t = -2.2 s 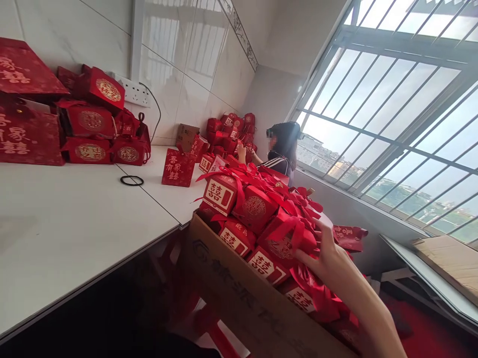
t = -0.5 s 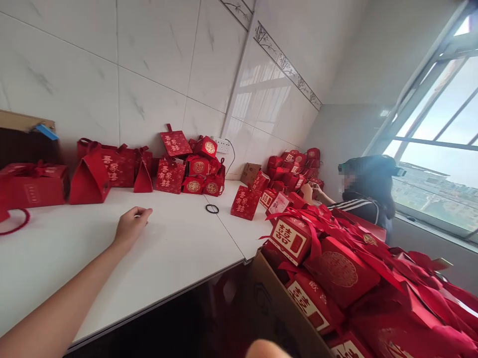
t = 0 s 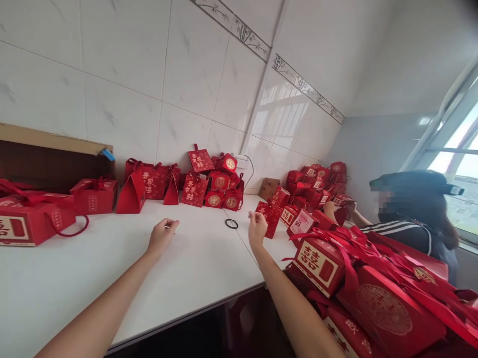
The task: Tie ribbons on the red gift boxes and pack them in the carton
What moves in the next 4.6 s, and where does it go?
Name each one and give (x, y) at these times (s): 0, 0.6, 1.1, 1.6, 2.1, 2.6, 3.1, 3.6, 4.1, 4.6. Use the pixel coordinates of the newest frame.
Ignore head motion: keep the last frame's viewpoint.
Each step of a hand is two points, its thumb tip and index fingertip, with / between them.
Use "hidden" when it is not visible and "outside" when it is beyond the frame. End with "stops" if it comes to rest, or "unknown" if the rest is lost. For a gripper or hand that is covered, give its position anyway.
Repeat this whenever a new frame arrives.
red floral gift box with gold characters: (267, 220) (253, 213) (185, 226) (192, 231) (187, 238) (187, 238) (186, 238) (187, 238) (200, 222) (199, 214)
left hand: (179, 221)/(175, 227) (181, 223)/(177, 230) (175, 213)/(169, 207) (188, 218)/(188, 221) (189, 211)/(180, 217) (187, 211)/(192, 208) (186, 214)/(193, 206) (186, 215)/(193, 205) (182, 212)/(177, 199) (198, 216)/(180, 204)
right hand: (253, 208)/(250, 214) (264, 203)/(263, 208) (193, 214)/(191, 214) (199, 215)/(195, 218) (196, 222)/(199, 227) (197, 220)/(195, 218) (196, 220)/(195, 218) (195, 215)/(198, 210) (218, 204)/(221, 203) (209, 210)/(201, 212)

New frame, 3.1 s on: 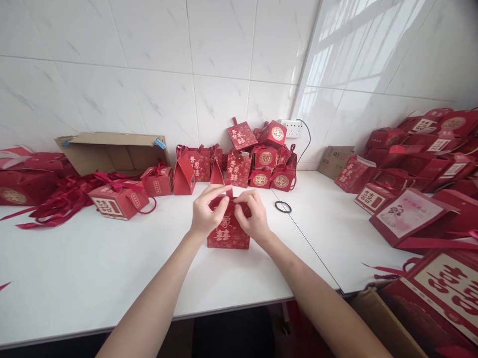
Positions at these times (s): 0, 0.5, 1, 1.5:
red floral gift box with gold characters: (229, 225) (229, 224) (243, 205) (242, 196)
left hand: (226, 197)/(233, 188) (227, 199)/(233, 186) (222, 195)/(217, 180) (239, 199)/(220, 186)
right hand: (238, 204)/(236, 202) (237, 199)/(239, 192) (263, 184)/(267, 183) (253, 191)/(245, 193)

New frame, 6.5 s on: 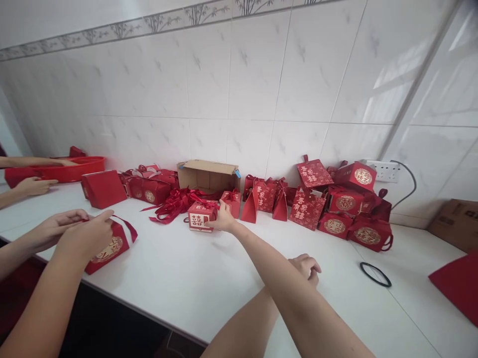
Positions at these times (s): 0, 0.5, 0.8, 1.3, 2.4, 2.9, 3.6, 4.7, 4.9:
red ribbon box with cream double-happiness panel: (203, 217) (200, 229) (258, 234) (309, 239) (305, 247) (306, 252) (298, 258) (302, 258) (302, 259)
right hand: (203, 227)/(220, 200) (205, 239)/(206, 217) (257, 232)/(265, 209) (319, 236)/(323, 229) (306, 247)/(318, 228) (307, 247)/(298, 245) (303, 260)/(293, 261) (332, 238)/(325, 255) (316, 254)/(329, 279)

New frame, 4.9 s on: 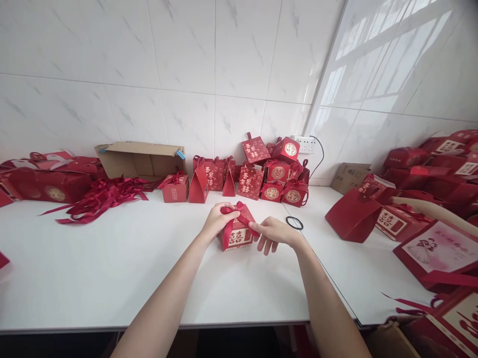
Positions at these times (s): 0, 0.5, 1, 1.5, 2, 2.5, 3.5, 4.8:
red ribbon box with cream double-happiness panel: (237, 228) (245, 234) (245, 234) (249, 232) (245, 233) (245, 227) stops
left hand: (240, 212)/(235, 209) (241, 208)/(236, 208) (235, 207)/(234, 211) (232, 210)/(230, 213) (232, 213)/(240, 208) (233, 214)/(244, 217) (241, 218)/(252, 217) (234, 209)/(232, 216)
right hand: (246, 221)/(257, 239) (250, 207)/(255, 215) (250, 210)/(258, 214) (252, 211)/(263, 215) (245, 230)/(236, 216) (229, 243)/(226, 247) (261, 236)/(264, 251) (259, 208)/(265, 218)

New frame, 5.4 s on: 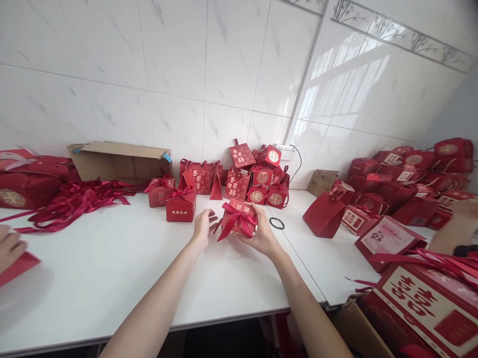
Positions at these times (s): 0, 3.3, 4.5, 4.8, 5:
small red ribbon box with round gold emblem: (181, 205) (190, 207) (235, 221) stops
right hand: (237, 238)/(250, 203) (184, 205)/(199, 186) (241, 237)/(240, 200) (244, 236)/(239, 200) (250, 214)/(244, 207)

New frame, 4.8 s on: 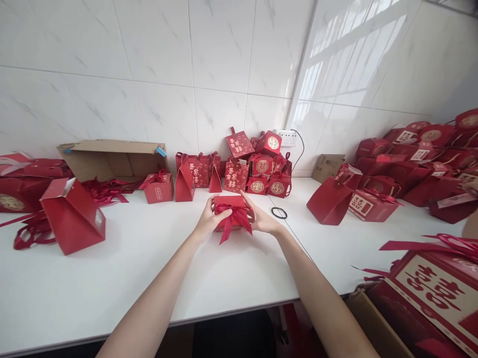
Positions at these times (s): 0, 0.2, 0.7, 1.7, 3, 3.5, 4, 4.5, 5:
left hand: (232, 208)/(222, 194) (231, 206)/(218, 194) (235, 213)/(224, 197) (229, 207)/(214, 200) (232, 209)/(222, 193) (223, 203)/(220, 205) stops
right hand: (243, 227)/(237, 190) (248, 204)/(242, 198) (242, 197)/(250, 211) (216, 231)/(224, 244) (238, 207)/(241, 205) (240, 201)/(247, 209) (242, 199)/(249, 208) (244, 199)/(251, 208) (232, 230)/(243, 189)

